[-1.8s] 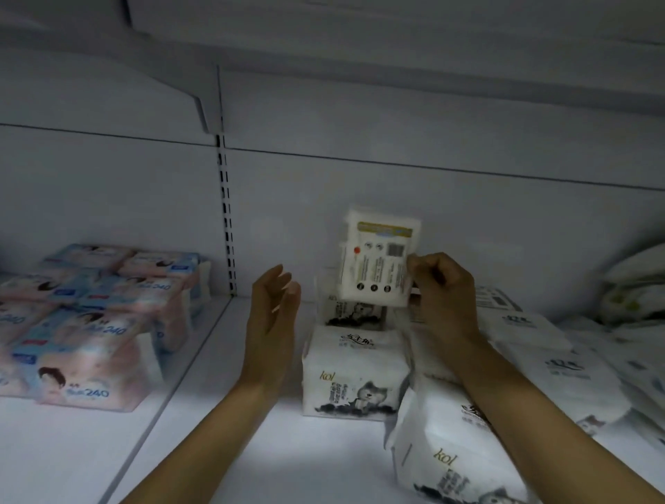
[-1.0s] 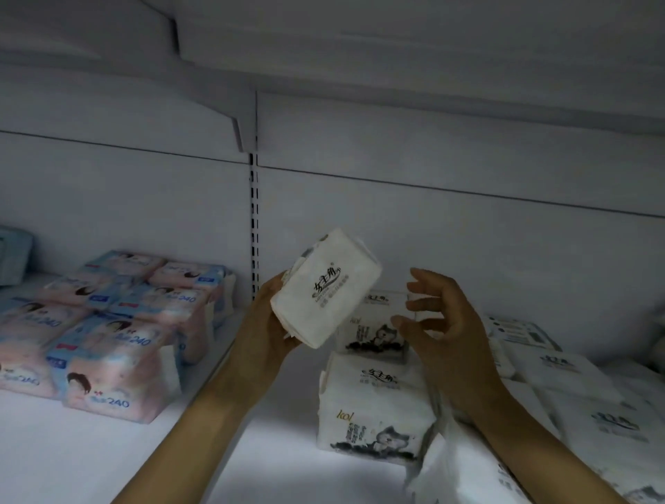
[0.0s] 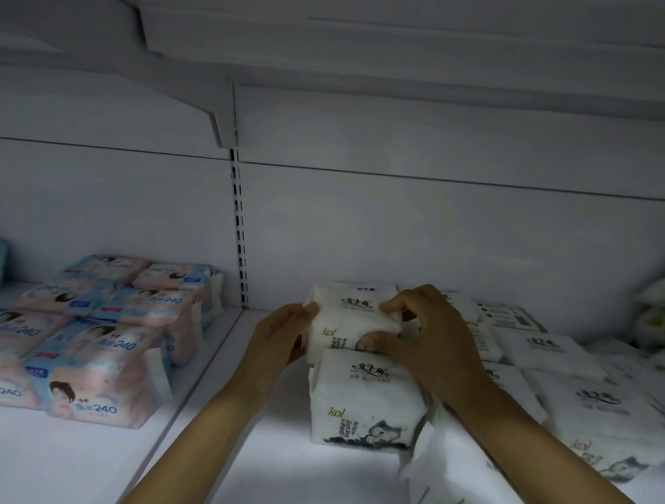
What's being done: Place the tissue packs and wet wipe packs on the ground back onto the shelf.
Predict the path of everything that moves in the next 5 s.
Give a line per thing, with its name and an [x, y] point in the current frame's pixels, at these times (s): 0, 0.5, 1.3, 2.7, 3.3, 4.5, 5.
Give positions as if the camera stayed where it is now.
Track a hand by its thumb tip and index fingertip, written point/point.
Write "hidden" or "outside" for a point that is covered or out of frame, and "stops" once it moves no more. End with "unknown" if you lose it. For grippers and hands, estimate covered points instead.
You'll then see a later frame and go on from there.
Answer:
white tissue pack with cat print: [351, 320] [359, 328] [388, 344] stops
white tissue pack with cat print: [484, 341] [484, 341] [484, 341] [439, 335] [486, 286] [549, 290] [498, 306]
left hand: [315, 310]/[324, 312] [318, 312]/[328, 320] outside/[558, 414] [415, 303]/[411, 313] [455, 328]/[429, 267] [457, 320]/[455, 305] [381, 301]/[386, 291]
right hand: [360, 341]/[379, 310] [376, 322]/[386, 338] [467, 247]/[460, 267] [429, 339]/[429, 331] [511, 265]/[489, 274] [470, 301]/[501, 259] [464, 318]/[475, 273]

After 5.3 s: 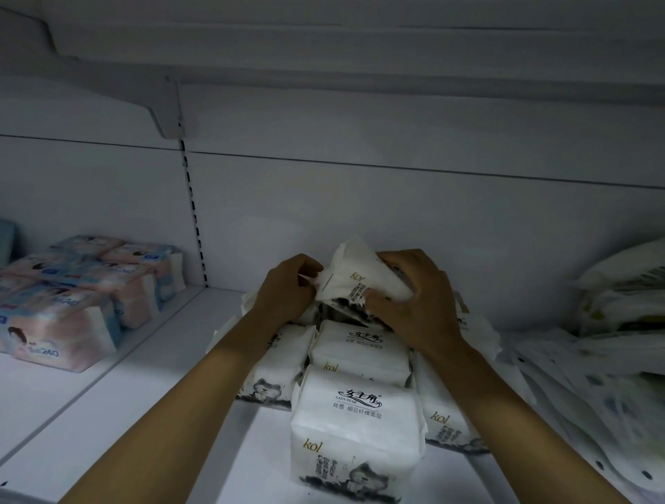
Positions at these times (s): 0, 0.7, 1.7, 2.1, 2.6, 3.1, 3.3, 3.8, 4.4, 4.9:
white tissue pack with cat print: [361, 275] [365, 307] [345, 308] stops
white tissue pack with cat print: [443, 300] [443, 300] [443, 300] [443, 300] [473, 283] [457, 277] [456, 268] [465, 284] [513, 267] [438, 292]
left hand: [306, 285]/[320, 272] [349, 298]/[334, 271] [352, 283]/[331, 292] [437, 318]/[405, 280] [439, 320]/[407, 277] [427, 299]/[415, 269] [423, 285]/[411, 263] [426, 260]/[431, 256] [444, 329]/[439, 264] [439, 329]/[439, 297]
right hand: [364, 292]/[370, 259] [394, 270]/[380, 287] [483, 302]/[477, 310] [468, 304]/[462, 321] [506, 296]/[498, 311] [472, 312]/[493, 290] [466, 306]/[503, 269] [483, 298]/[503, 256] [527, 287]/[549, 305] [486, 295]/[460, 322]

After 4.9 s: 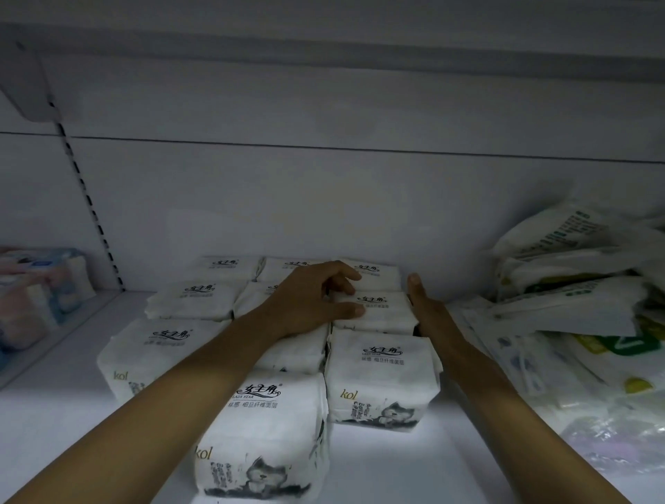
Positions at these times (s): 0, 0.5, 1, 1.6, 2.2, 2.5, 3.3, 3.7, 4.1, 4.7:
left hand: [362, 311]/[361, 279] [355, 304]/[356, 260] [360, 447]/[320, 335] [356, 453]/[334, 328] outside outside outside outside outside outside
right hand: [407, 273]/[386, 301] [412, 277]/[403, 313] [414, 275]/[383, 294] [342, 371]/[355, 346] outside outside outside outside outside outside

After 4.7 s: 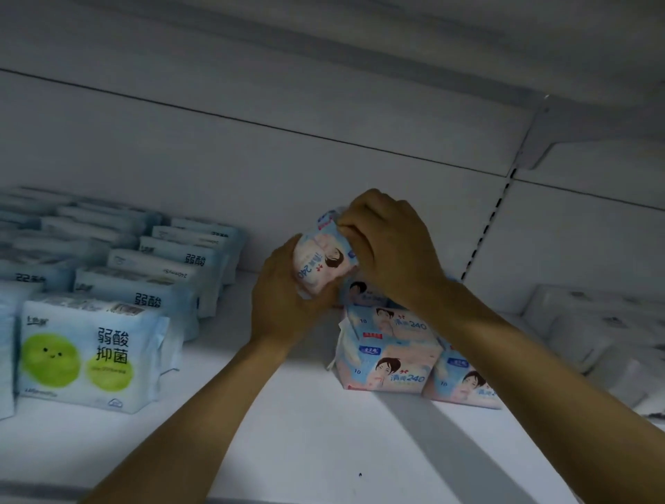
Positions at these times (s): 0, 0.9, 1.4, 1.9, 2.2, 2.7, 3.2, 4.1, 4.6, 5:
pink and blue tissue pack: [324, 255] [372, 231] [367, 288] stops
pink and blue tissue pack: [421, 274] [421, 274] [421, 274] [421, 274] [421, 274] [424, 273] [400, 235] [354, 237] [375, 228] [438, 255]
left hand: [344, 277]/[310, 244] [320, 268]/[308, 235] [334, 270]/[373, 281] [339, 283]/[368, 293] [338, 285]/[366, 298] [337, 273]/[356, 282] [338, 253]/[332, 236] [354, 306]/[315, 244] [371, 299]/[328, 237] [351, 280]/[363, 270]
right hand: [349, 220]/[345, 221] [360, 238]/[364, 176] [400, 294]/[400, 254] [501, 266]/[480, 280] [474, 281]/[452, 303] [442, 269]/[453, 287] [446, 206]/[434, 206] [363, 224]/[361, 205] [357, 248]/[388, 200] [439, 280]/[434, 222]

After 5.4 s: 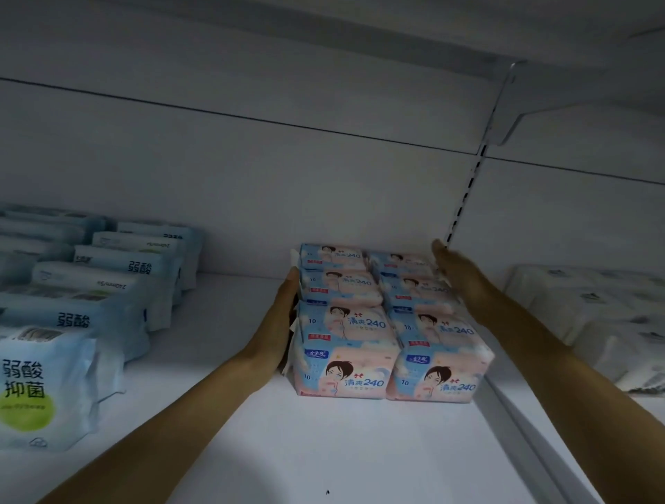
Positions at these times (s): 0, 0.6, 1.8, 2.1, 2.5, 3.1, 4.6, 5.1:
left hand: [300, 274]/[328, 277] [302, 283]/[334, 291] outside outside outside outside outside outside
right hand: [429, 243]/[420, 263] [377, 312]/[377, 278] [263, 501]/[259, 475] outside outside outside outside outside

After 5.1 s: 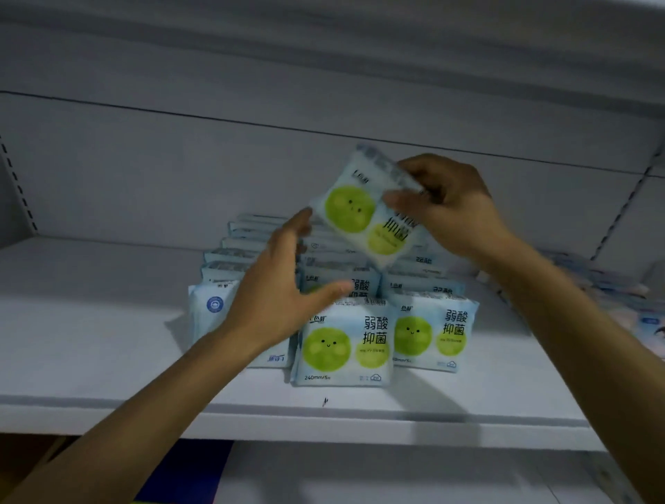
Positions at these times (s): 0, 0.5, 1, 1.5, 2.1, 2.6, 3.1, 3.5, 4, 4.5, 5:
light blue wipe pack with green smiley: [371, 208] [336, 283] [345, 273] stops
light blue wipe pack with green smiley: [336, 256] [336, 256] [336, 256] [332, 248] [354, 185] [337, 205] [328, 240] [341, 244] stops
light blue wipe pack with green smiley: [331, 241] [331, 241] [331, 241] [331, 241] [331, 241] [331, 241] [331, 241] [328, 235] [351, 183] [333, 175] [355, 196]
left hand: [354, 285]/[316, 211] [339, 346]/[337, 294] [330, 307]/[321, 246] [358, 337]/[382, 284] [355, 241]/[349, 236] [342, 230]/[353, 238] [372, 296]/[359, 269] [370, 292]/[356, 265] [346, 233]/[328, 221] [324, 174]/[342, 196] [328, 175]/[345, 180]
right hand: [382, 193]/[385, 178] [339, 287]/[329, 263] [388, 215]/[380, 218] [347, 244]/[346, 240] [380, 172]/[377, 180] [342, 228]/[331, 205] [336, 260]/[334, 261] [350, 236]/[350, 231] [371, 158]/[368, 160] [342, 198]/[343, 165] [363, 182]/[366, 126]

